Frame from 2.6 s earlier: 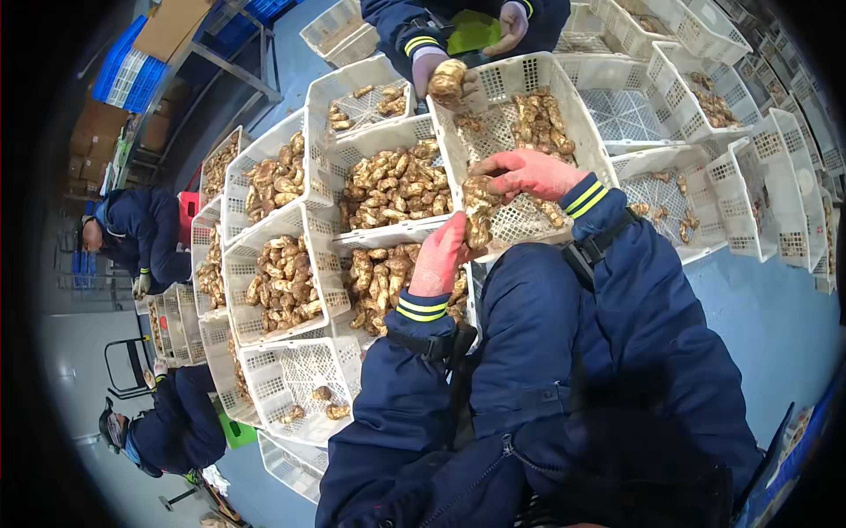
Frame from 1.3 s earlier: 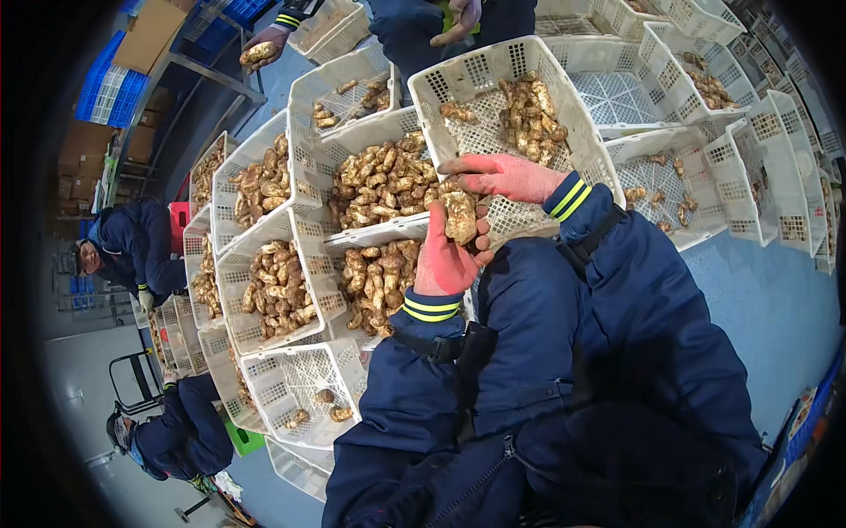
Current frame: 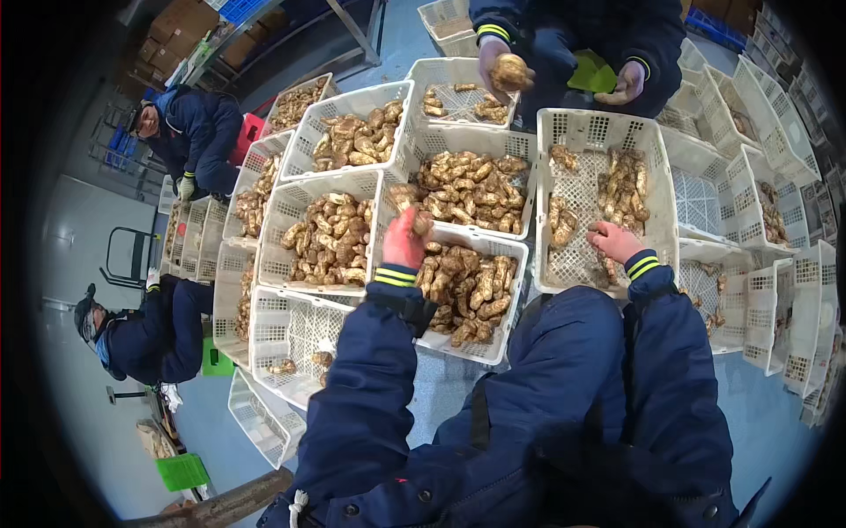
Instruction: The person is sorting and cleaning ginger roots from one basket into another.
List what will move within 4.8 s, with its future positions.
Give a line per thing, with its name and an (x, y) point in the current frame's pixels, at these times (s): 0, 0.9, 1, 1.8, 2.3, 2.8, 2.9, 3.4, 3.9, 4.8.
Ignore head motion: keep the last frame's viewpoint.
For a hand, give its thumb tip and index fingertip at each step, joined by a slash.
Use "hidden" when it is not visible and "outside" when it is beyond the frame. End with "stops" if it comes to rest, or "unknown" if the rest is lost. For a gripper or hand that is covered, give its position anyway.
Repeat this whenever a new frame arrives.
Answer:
slender brown-capped root: (608, 268) (608, 268) (608, 268) (608, 268) (608, 268) (606, 264) (598, 259) (551, 269) (547, 259) (474, 309)
left hand: (407, 211)/(415, 214) (433, 229)/(451, 225) (442, 235)/(461, 231) (467, 269)/(482, 267) (465, 272)/(480, 270) (477, 268)/(491, 266) (483, 266)/(497, 263) (538, 259)/(544, 263) (522, 243)/(548, 250) (470, 307)/(480, 313)
right hand: (589, 236)/(593, 231) (611, 193)/(596, 202) (616, 189)/(597, 196) (637, 214)/(639, 213) (611, 251)/(611, 238) (600, 251)/(603, 245) (597, 241)/(599, 232) (558, 236)/(554, 219) (570, 216)/(546, 205) (618, 204)/(617, 205)

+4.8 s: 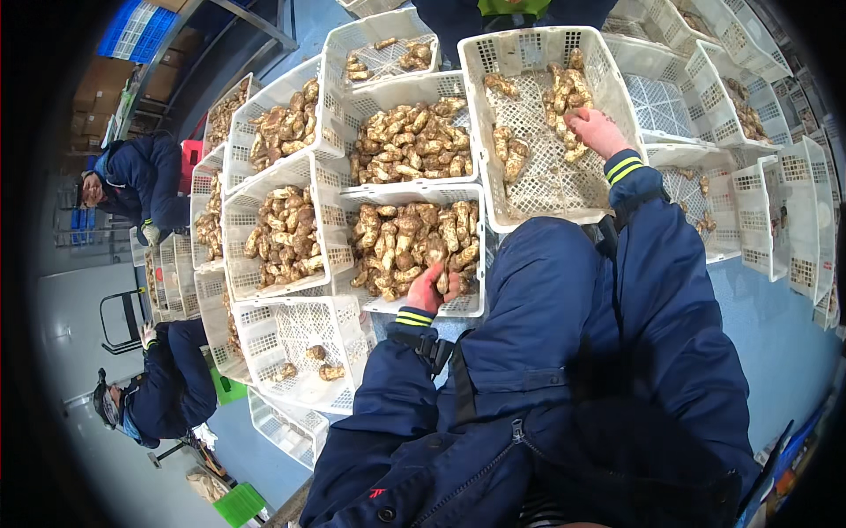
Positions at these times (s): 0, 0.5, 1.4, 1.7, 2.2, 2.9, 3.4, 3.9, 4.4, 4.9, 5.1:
slender brown-capped root: (438, 267) (445, 284) hidden hidden hidden hidden hidden hidden hidden hidden hidden
large brown-capped root: hidden hidden (573, 142) (580, 135) (467, 156) (443, 180) (444, 225) (443, 216) hidden hidden hidden
pale knobby root: hidden hidden hidden hidden hidden (582, 148) (582, 148) (582, 148) (584, 143) (474, 138) (433, 168)
left hand: (436, 264)/(448, 267) (442, 277)/(449, 279) (398, 204)/(417, 199) (438, 193)/(456, 192) (453, 177)/(470, 163) (439, 188)/(447, 176) (436, 223)/(444, 219) (459, 237)/(451, 214) (436, 193)/(451, 190) (453, 176)/(481, 175) (434, 174)/(462, 167)
right hand: (566, 120)/(567, 121) (564, 137)/(573, 138) (574, 132)/(575, 129) (569, 144)/(571, 148) (500, 172)/(484, 163) (494, 195)/(488, 181) (569, 132)/(571, 129) (565, 168)/(566, 156) (566, 164)/(569, 160) (516, 158)/(500, 151) (498, 195)/(479, 189)

